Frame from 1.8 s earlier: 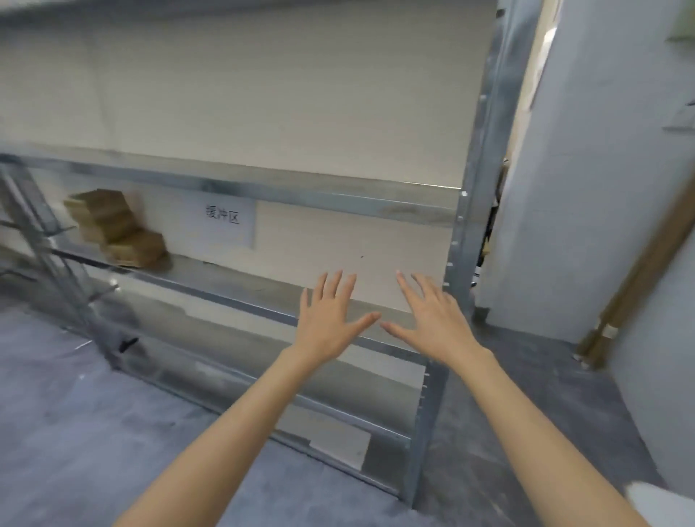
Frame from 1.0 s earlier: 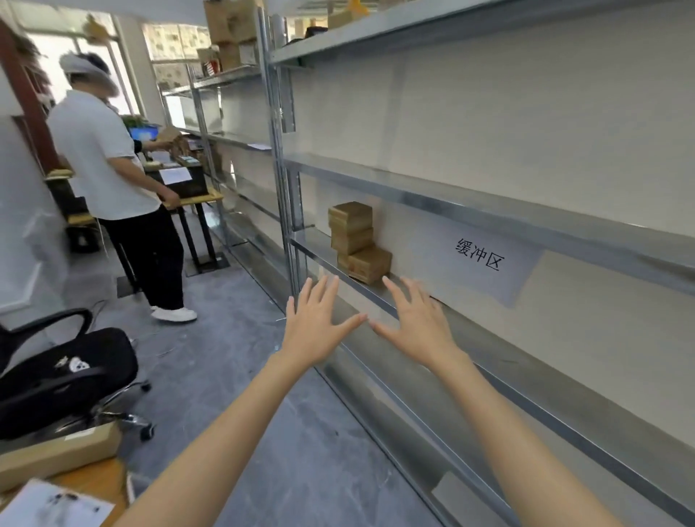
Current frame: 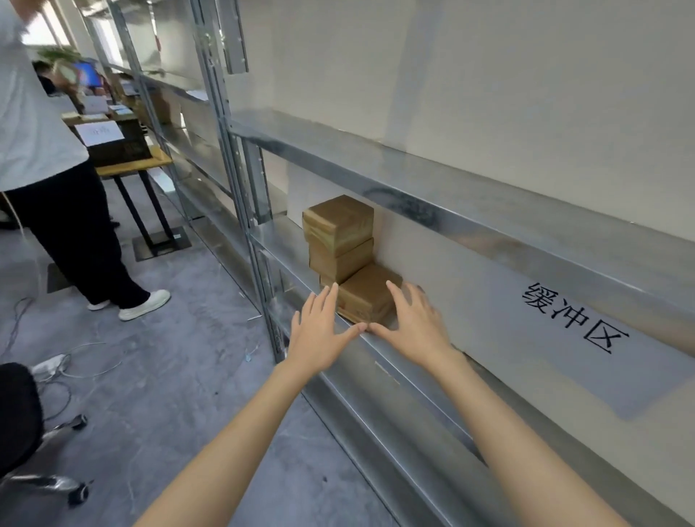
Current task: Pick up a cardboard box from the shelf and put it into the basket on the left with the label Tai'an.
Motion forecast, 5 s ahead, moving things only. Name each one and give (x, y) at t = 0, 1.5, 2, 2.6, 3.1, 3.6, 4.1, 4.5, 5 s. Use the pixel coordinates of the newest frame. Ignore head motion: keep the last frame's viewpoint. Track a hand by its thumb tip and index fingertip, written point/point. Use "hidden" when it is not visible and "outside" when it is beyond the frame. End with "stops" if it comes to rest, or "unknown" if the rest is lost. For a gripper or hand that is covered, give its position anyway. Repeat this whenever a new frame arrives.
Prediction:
cardboard box with green note and red print: (366, 292) (377, 295) (435, 309) outside hidden hidden hidden hidden hidden
left hand: (367, 320)/(334, 280) (364, 309)/(359, 271) (417, 324)/(414, 282) outside unknown
right hand: (370, 320)/(392, 277) (360, 314)/(393, 286) (409, 334)/(457, 302) outside unknown

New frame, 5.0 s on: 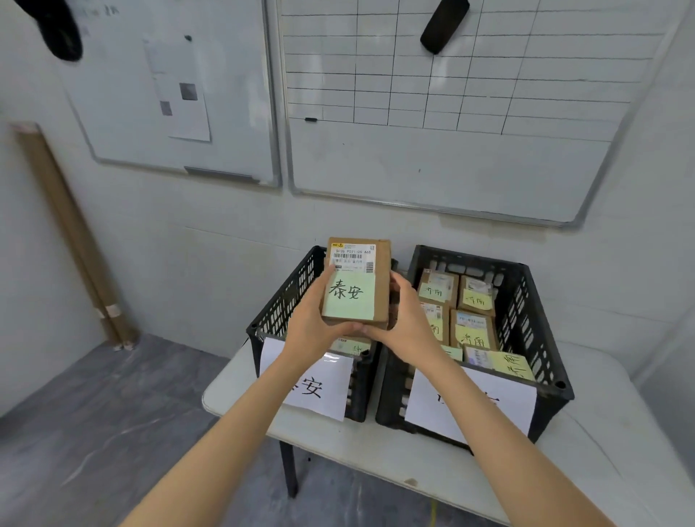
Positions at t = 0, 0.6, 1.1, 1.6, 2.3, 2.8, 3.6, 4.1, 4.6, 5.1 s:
cardboard box with green note and red print: (356, 281) (323, 260) (331, 275) stops
left hand: (364, 324)/(333, 264) (322, 277)/(307, 242) (327, 285)/(320, 258) (330, 289)/(326, 263) (332, 275)/(325, 257) (343, 250)/(336, 235) (255, 262)/(229, 238) unknown
right hand: (351, 325)/(388, 269) (351, 272)/(367, 240) (361, 274)/(373, 247) (363, 273)/(376, 249) (366, 269)/(379, 247) (377, 251)/(389, 230) (298, 261)/(304, 223) outside unknown

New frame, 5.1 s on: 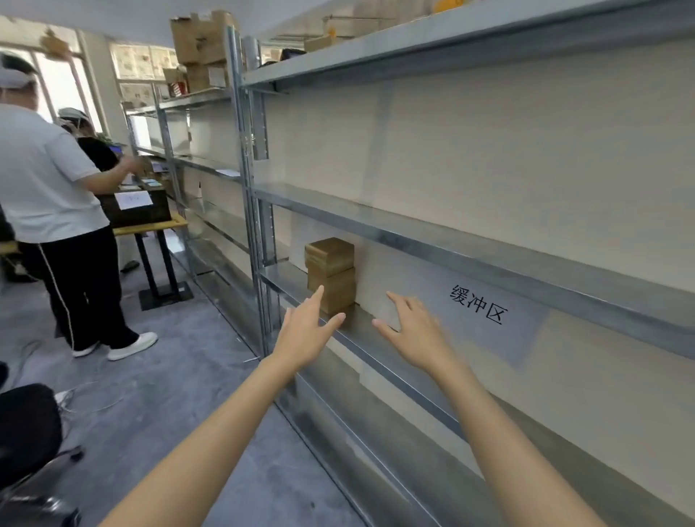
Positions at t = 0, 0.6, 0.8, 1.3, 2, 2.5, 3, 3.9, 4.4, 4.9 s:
taped cardboard box with green note: (329, 255) (329, 255) (329, 255) (327, 252) (345, 259) (426, 327) outside hidden hidden hidden
left hand: (343, 310)/(321, 280) (315, 259)/(298, 241) (315, 256)/(301, 237) (315, 259)/(315, 237) (331, 266)/(336, 244) (421, 303)/(432, 308) outside unknown
right hand: (374, 317)/(389, 289) (334, 261)/(347, 244) (327, 261)/(344, 241) (313, 260)/(342, 242) (332, 268)/(363, 249) (398, 334)/(466, 314) outside unknown

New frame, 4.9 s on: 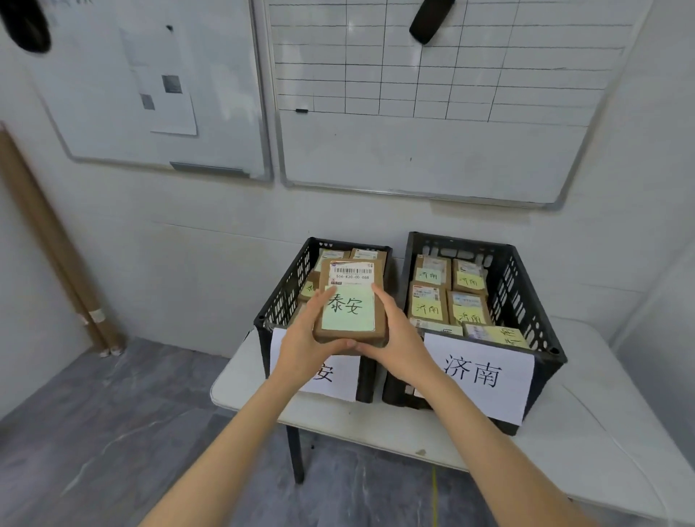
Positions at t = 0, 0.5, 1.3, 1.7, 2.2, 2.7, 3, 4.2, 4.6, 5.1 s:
taped cardboard box with green note: (351, 300) (341, 267) (359, 296) (360, 300) stops
left hand: (353, 342)/(333, 288) (339, 296)/(328, 261) (356, 315)/(349, 289) (356, 322)/(350, 295) (343, 288)/(333, 270) (236, 291)/(211, 267) (3, 444)/outside unknown
right hand: (347, 343)/(373, 282) (346, 291)/(366, 249) (373, 272)/(394, 252) (376, 278)/(395, 257) (364, 276)/(378, 248) (275, 286)/(281, 250) (86, 405)/(83, 329) unknown

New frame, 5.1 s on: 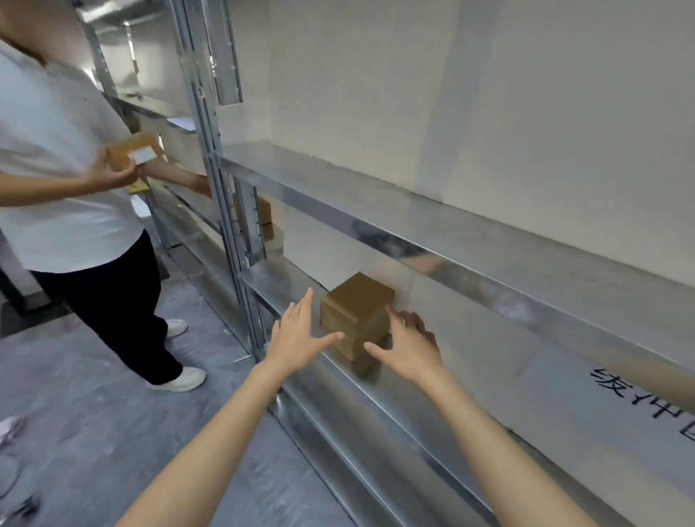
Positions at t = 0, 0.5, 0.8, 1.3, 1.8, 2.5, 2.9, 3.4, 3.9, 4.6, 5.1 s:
cardboard box with yellow note: (356, 304) (356, 304) (360, 304) (388, 310) outside hidden hidden hidden hidden hidden hidden
left hand: (345, 331)/(308, 285) (339, 322)/(332, 272) (339, 322)/(343, 277) (365, 335)/(374, 279) outside/(632, 490) unknown
right hand: (366, 341)/(390, 301) (344, 322)/(388, 291) (341, 323)/(385, 295) (365, 332)/(413, 299) outside unknown

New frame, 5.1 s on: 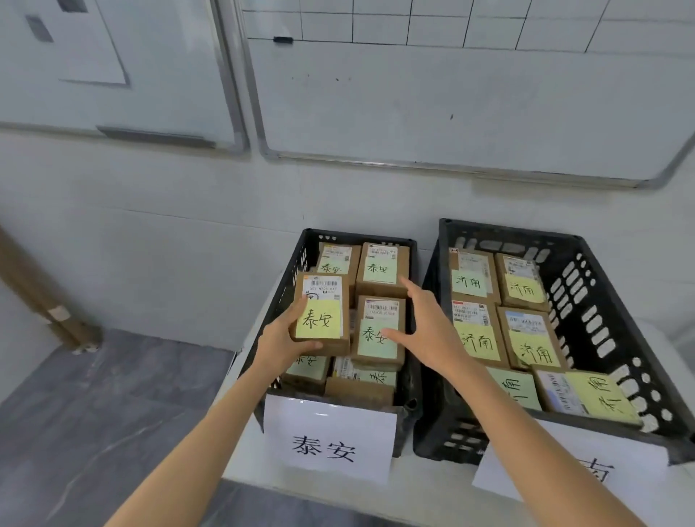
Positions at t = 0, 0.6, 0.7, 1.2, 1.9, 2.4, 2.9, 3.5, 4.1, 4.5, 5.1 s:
cardboard box with yellow note: (321, 312) (332, 319) (331, 318) (333, 321) (333, 321) hidden hidden hidden hidden hidden hidden
left hand: (319, 345)/(303, 295) (323, 353)/(317, 306) (324, 351)/(317, 303) (314, 322)/(291, 289) unknown
right hand: (382, 329)/(402, 274) (379, 318)/(401, 274) (381, 317)/(402, 274) (368, 319)/(387, 269) outside unknown

